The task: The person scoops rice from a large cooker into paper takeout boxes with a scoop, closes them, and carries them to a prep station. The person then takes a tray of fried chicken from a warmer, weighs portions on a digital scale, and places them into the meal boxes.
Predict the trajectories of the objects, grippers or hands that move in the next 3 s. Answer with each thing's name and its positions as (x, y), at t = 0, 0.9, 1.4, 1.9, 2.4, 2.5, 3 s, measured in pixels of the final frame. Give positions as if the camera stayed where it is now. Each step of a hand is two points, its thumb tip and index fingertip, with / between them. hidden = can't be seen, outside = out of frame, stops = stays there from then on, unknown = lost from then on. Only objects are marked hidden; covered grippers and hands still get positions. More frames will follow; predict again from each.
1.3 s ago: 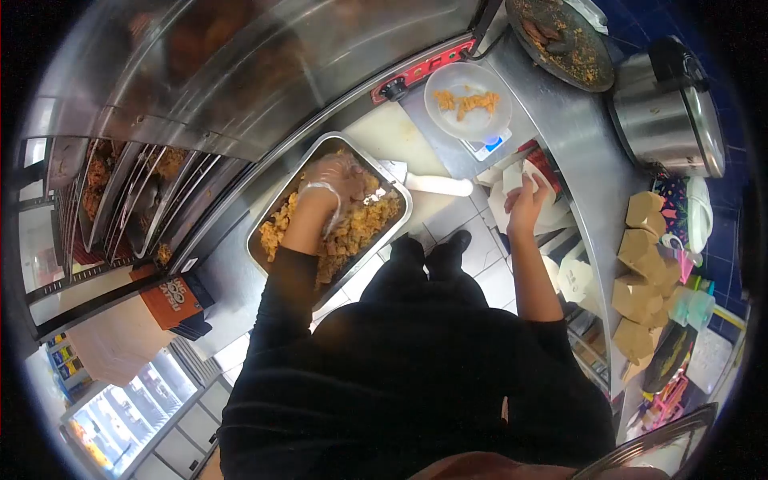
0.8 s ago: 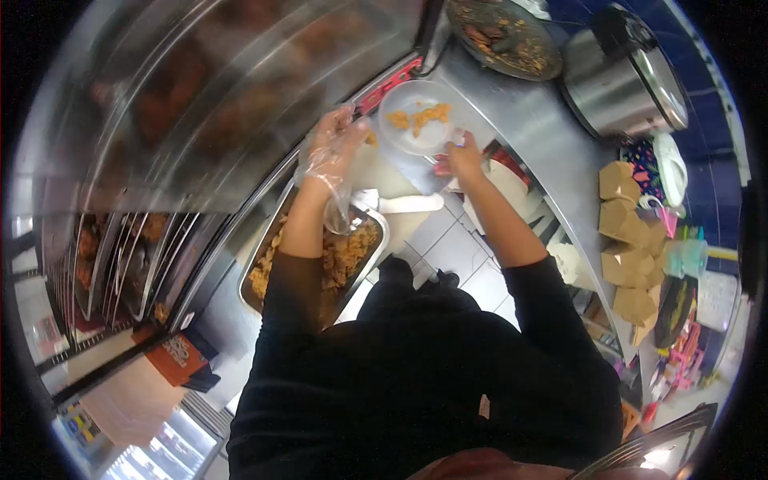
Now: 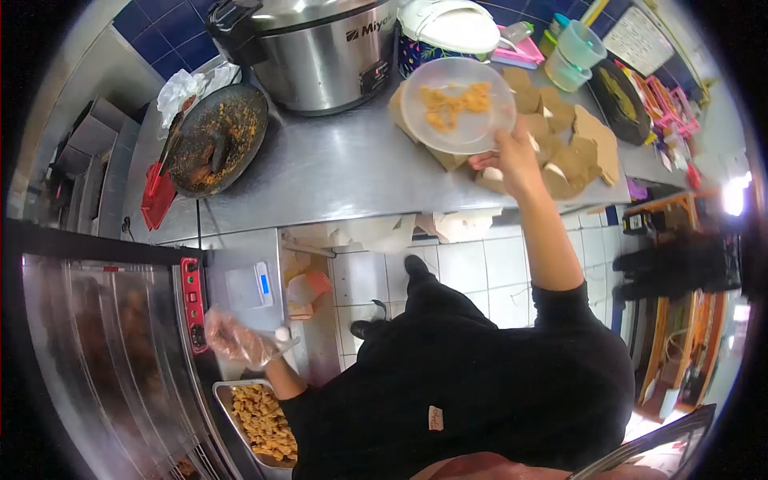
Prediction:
clear plastic bowl: (458, 104) (303, 130) (229, 287) stops
handful of fried chicken pieces: hidden hidden hidden hidden (223, 414) (215, 413) (239, 283)
left hand: (228, 318)/(215, 316) (293, 360)/(283, 368) (250, 433)/(244, 436) (245, 397)/(228, 388) (233, 413)/(219, 407) (224, 407)/(212, 402) (233, 289)/(226, 291)
right hand: (493, 129)/(495, 111) (352, 150)/(345, 111) (256, 295)/(253, 270) (262, 368)/(248, 350) (279, 324)/(269, 305) (282, 308)/(271, 289) (275, 226)/(266, 212)

